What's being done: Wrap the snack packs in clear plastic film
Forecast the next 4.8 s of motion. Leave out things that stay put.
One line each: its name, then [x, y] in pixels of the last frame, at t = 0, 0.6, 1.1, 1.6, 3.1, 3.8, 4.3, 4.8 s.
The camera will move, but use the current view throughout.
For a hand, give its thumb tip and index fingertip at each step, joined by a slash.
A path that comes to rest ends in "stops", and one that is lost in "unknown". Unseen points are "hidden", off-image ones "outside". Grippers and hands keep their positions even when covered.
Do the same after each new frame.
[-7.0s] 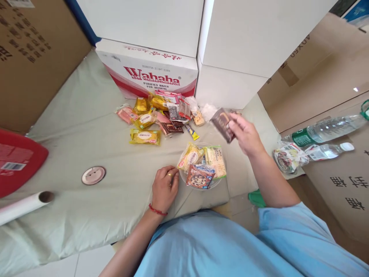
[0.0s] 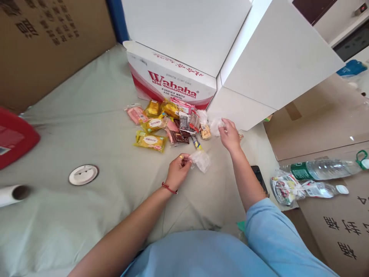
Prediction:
clear plastic film sheet: [200, 160] [200, 163] [196, 171] [197, 165] [185, 205] [173, 189] [182, 185] [188, 181]
left hand: [194, 161]/[191, 160] [189, 154]/[186, 158] [183, 158]/[182, 158] [173, 146]/[179, 147] [163, 195]/[159, 182] [146, 178]/[142, 176] [178, 185]/[181, 171] [169, 180]/[175, 173]
right hand: [220, 127]/[219, 124] [211, 162]/[210, 162] [209, 167]/[215, 156] [220, 163]/[219, 162] [197, 174]/[193, 169] [199, 156]/[200, 159] [198, 166]/[192, 157] [215, 154]/[211, 156]

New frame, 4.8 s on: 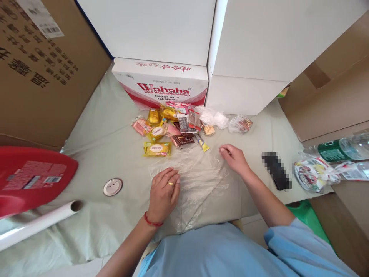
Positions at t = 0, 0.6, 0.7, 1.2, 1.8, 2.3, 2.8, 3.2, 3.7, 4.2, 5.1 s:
red-edged snack pack: [194, 119] [193, 113] [194, 117] [195, 138] [196, 168] [212, 185] [191, 176] [197, 182] stops
white-edged dark snack pack: [183, 123] [186, 124] [184, 121] [187, 141] [191, 171] [203, 188] [184, 176] [188, 172] stops
white paper cup with blue print: hidden hidden hidden hidden [94, 127] [94, 127] [94, 127] [101, 128] [191, 160] [202, 165] [217, 169]
crumpled clear plastic film: hidden hidden hidden hidden [71, 118] [71, 118] [71, 118] [86, 116] [145, 143] [198, 168] [231, 117]
left hand: [178, 182]/[184, 174] [177, 187]/[177, 172] [177, 187]/[178, 172] [177, 187]/[178, 172] [176, 179]/[178, 164] [176, 188]/[177, 172] [129, 167]/[122, 157] [108, 133]/[106, 134] [182, 183]/[193, 176] [186, 181]/[200, 176] [199, 187]/[210, 183]
right hand: [220, 150]/[216, 152] [196, 119]/[194, 121] [191, 127]/[189, 128] [177, 128]/[189, 118] [203, 177]/[192, 156] [218, 195]/[201, 175] [197, 186]/[188, 169] [227, 184]/[220, 172] [188, 166]/[178, 159] [201, 170]/[197, 166] [237, 135]/[238, 123]

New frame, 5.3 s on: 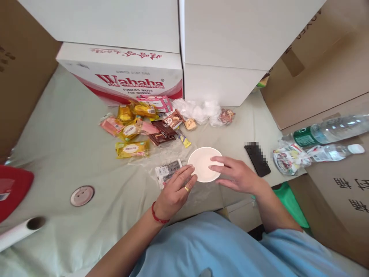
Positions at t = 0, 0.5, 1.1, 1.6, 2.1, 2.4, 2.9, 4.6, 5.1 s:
red-edged snack pack: [178, 180] [178, 180] [178, 180] [178, 180] [176, 184] [180, 186] [163, 177] [172, 178] [172, 178]
white-edged dark snack pack: [168, 172] [168, 172] [168, 172] [168, 172] [168, 172] [168, 172] [164, 178] [173, 183] [173, 183]
white paper cup with blue print: [205, 164] [284, 99] [271, 67] [271, 67] [271, 67] [271, 67] [271, 67] [263, 104] hidden
left hand: [189, 183]/[199, 178] [187, 193]/[192, 190] [152, 201]/[149, 207] [168, 204]/[183, 197] [144, 195]/[139, 184] [152, 198]/[160, 182] [156, 199]/[151, 181] [153, 202]/[147, 180] unknown
right hand: [219, 178]/[211, 171] [282, 111]/[282, 109] [253, 126]/[251, 125] [205, 170]/[199, 169] [188, 182]/[181, 176] [184, 182]/[181, 182] [165, 170]/[160, 168] [256, 104]/[272, 96] unknown

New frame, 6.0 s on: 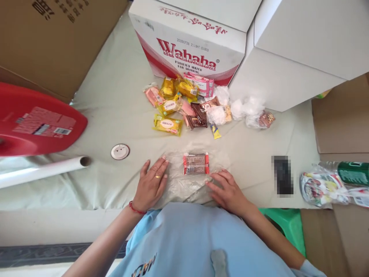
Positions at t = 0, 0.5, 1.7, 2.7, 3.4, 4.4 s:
clear plastic film sheet: [193, 171] [192, 170] [189, 162] [203, 163] [194, 164] [202, 161]
left hand: [164, 176]/[169, 160] [158, 184]/[176, 172] [180, 186]/[192, 182] [190, 172]/[197, 164] [160, 160]/[167, 155] [196, 175]/[201, 162]
right hand: [214, 194]/[208, 185] [207, 194]/[204, 184] [209, 155]/[209, 158] [186, 141]/[189, 138] [196, 172]/[184, 170] [216, 162]/[219, 155]

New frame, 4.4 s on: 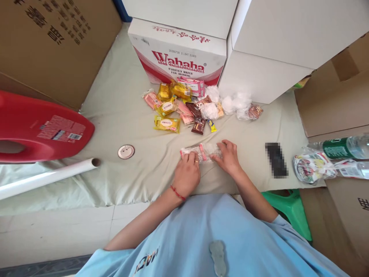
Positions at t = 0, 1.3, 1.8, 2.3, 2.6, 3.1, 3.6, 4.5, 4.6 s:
clear plastic film sheet: [201, 152] [197, 160] [275, 122] [262, 107] stops
red-edged snack pack: [194, 154] [197, 160] [275, 122] [262, 107] stops
crumpled clear plastic film: [242, 102] [242, 102] [242, 102] [242, 102] [242, 102] [208, 148] [203, 156] [190, 160] [186, 162]
left hand: [196, 166]/[200, 154] [196, 162]/[195, 151] [199, 158]/[197, 156] [185, 165]/[186, 165] [186, 166]/[188, 165] [185, 153]/[193, 155] [196, 159]/[191, 156] [185, 166]/[181, 158] [182, 169]/[181, 153]
right hand: [213, 153]/[216, 146] [204, 154]/[199, 151] [277, 125]/[278, 123] [269, 105]/[270, 105] [261, 106]/[260, 106] [220, 151]/[219, 151] [223, 150]/[222, 149] [220, 146]/[215, 138] [211, 153]/[208, 148]

